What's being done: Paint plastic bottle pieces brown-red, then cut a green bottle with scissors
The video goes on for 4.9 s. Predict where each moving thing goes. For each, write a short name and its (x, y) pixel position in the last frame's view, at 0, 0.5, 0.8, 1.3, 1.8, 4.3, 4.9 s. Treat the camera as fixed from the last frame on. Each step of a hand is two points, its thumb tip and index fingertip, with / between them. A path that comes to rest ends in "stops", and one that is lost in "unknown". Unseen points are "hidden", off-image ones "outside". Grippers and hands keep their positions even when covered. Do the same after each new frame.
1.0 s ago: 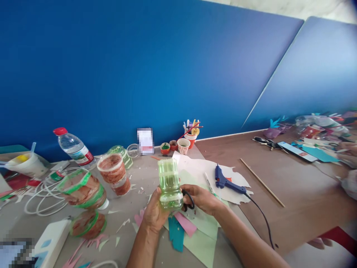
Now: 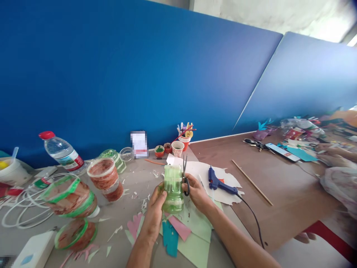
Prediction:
green translucent plastic bottle: (173, 188) (175, 193) (164, 187) (155, 183) hidden hidden (173, 206)
black-handled scissors: (185, 176) (184, 176) (185, 175) (183, 183) (183, 187) (188, 179) (187, 179)
left hand: (166, 189)/(166, 181) (173, 196)/(171, 182) (163, 189)/(162, 181) (163, 190)/(151, 177) unknown
right hand: (180, 185)/(178, 175) (180, 186)/(178, 176) (186, 183)/(179, 175) (192, 193)/(177, 186) (193, 198)/(176, 189) (188, 186)/(182, 172) (185, 187)/(182, 176)

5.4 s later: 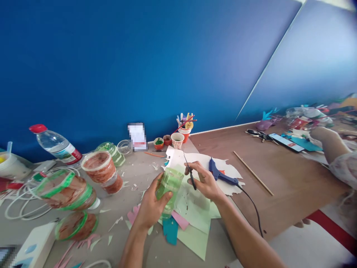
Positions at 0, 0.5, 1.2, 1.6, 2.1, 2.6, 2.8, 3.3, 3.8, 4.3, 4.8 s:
green translucent plastic bottle: (169, 191) (158, 178) stops
black-handled scissors: (190, 172) (180, 177) (179, 179) (177, 181) (176, 180) (176, 181) (177, 182) (179, 178) (177, 180) stops
left hand: (172, 193)/(163, 172) (162, 185)/(153, 170) (156, 184)/(153, 170) stops
right hand: (187, 179)/(183, 167) (188, 182)/(175, 171) (189, 184)/(175, 176) (186, 187)/(174, 178) (183, 187)/(173, 178) (184, 189)/(174, 178) (184, 187)/(174, 179) (187, 186)/(175, 176) (184, 188)/(173, 178) stops

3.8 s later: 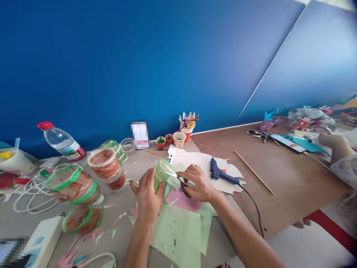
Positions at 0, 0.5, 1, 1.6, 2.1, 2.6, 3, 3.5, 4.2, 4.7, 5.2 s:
green translucent plastic bottle: (161, 174) (161, 175) (160, 174) (158, 177) (161, 178) (167, 193) (161, 195) (159, 195) (161, 195) (161, 195) (162, 191)
black-handled scissors: (179, 178) (179, 178) (178, 178) (190, 167) (184, 171) (189, 175) (188, 180) (187, 180) (188, 181) (186, 180) (198, 165)
left hand: (158, 181)/(155, 168) (158, 181)/(155, 168) (157, 180)/(154, 168) (159, 175)/(153, 166) (158, 175)/(159, 170) (163, 182)/(170, 185) (160, 182)/(165, 187) (158, 182)/(165, 184) (161, 184)/(166, 179) (163, 184)/(166, 176) (160, 181)/(165, 174)
right hand: (186, 185)/(175, 176) (187, 184)/(175, 176) (187, 184)/(175, 177) (192, 175)/(183, 166) (183, 179)/(176, 173) (191, 184)/(181, 172) (195, 187)/(181, 179) (195, 186)/(181, 178) (195, 187)/(181, 180) (193, 187)/(180, 180) (196, 170)/(188, 160)

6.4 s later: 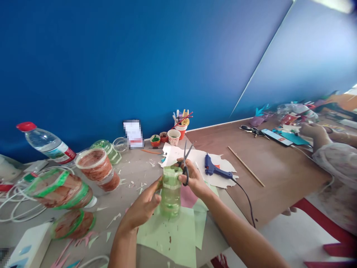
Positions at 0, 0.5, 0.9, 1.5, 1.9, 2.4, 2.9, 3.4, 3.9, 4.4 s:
green translucent plastic bottle: (171, 192) (165, 179) (157, 175) (155, 175) (159, 178) (158, 177) (156, 176) (159, 176) (158, 173) (159, 172)
black-handled scissors: (185, 163) (181, 173) (185, 166) (178, 174) (182, 176) (180, 176) (178, 175) (178, 176) (181, 175) (176, 175)
left hand: (163, 193)/(171, 175) (165, 184)/(162, 171) (155, 179)/(151, 168) (154, 179)/(151, 168) (156, 182)/(155, 169) (155, 181)/(154, 169) (154, 180)/(151, 169) (157, 181)/(153, 169) (156, 179)/(150, 168) (157, 179)/(151, 167)
right hand: (179, 176)/(178, 161) (177, 177)/(175, 161) (180, 174)/(176, 161) (186, 181)/(174, 174) (190, 182)/(177, 175) (187, 182)/(174, 175) (186, 182)/(173, 177) (180, 184)/(175, 178) (181, 182)/(174, 171) (180, 184)/(173, 175)

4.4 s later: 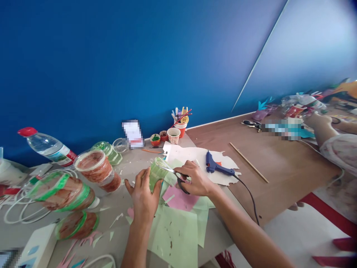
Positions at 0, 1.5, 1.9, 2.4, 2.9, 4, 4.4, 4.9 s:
green translucent plastic bottle: (158, 172) (160, 175) (162, 176) (168, 162) (171, 158) (168, 163) (167, 164) (162, 165)
black-handled scissors: (176, 174) (177, 170) (175, 172) (185, 161) (186, 161) (186, 167) (184, 166) (182, 165)
left hand: (157, 178)/(150, 167) (156, 173)/(160, 173) (155, 171)/(163, 173) (154, 173)/(159, 171) (152, 175)/(151, 174) (155, 174)/(152, 169) (155, 175)/(153, 173) (149, 174)/(149, 175)
right hand: (180, 183)/(173, 174) (172, 180)/(169, 168) (172, 187)/(168, 170) (185, 164)/(180, 165) (189, 160)/(185, 162) (186, 161)/(183, 166) (186, 159)/(181, 165) (183, 162)/(180, 167)

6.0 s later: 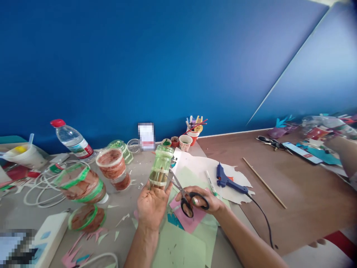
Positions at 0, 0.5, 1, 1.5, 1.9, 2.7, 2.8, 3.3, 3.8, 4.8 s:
black-handled scissors: (185, 194) (180, 205) (185, 194) (181, 194) (181, 195) (176, 192) (177, 192) (175, 192) (176, 196) (191, 176)
left hand: (152, 181)/(154, 169) (153, 182)/(152, 171) (154, 180)/(156, 170) (154, 181)/(155, 173) (156, 181)/(154, 176) (166, 180)/(164, 188) (166, 180)/(164, 188) (168, 181)/(166, 191) (169, 183)/(170, 189) unknown
right hand: (196, 200)/(179, 203) (189, 215)/(177, 218) (193, 200)/(181, 203) (189, 197)/(178, 203) (189, 196)/(177, 203) (183, 202)/(172, 200) (183, 202)/(172, 201) (180, 201)/(170, 201) (177, 205)/(170, 200) (190, 184)/(191, 171)

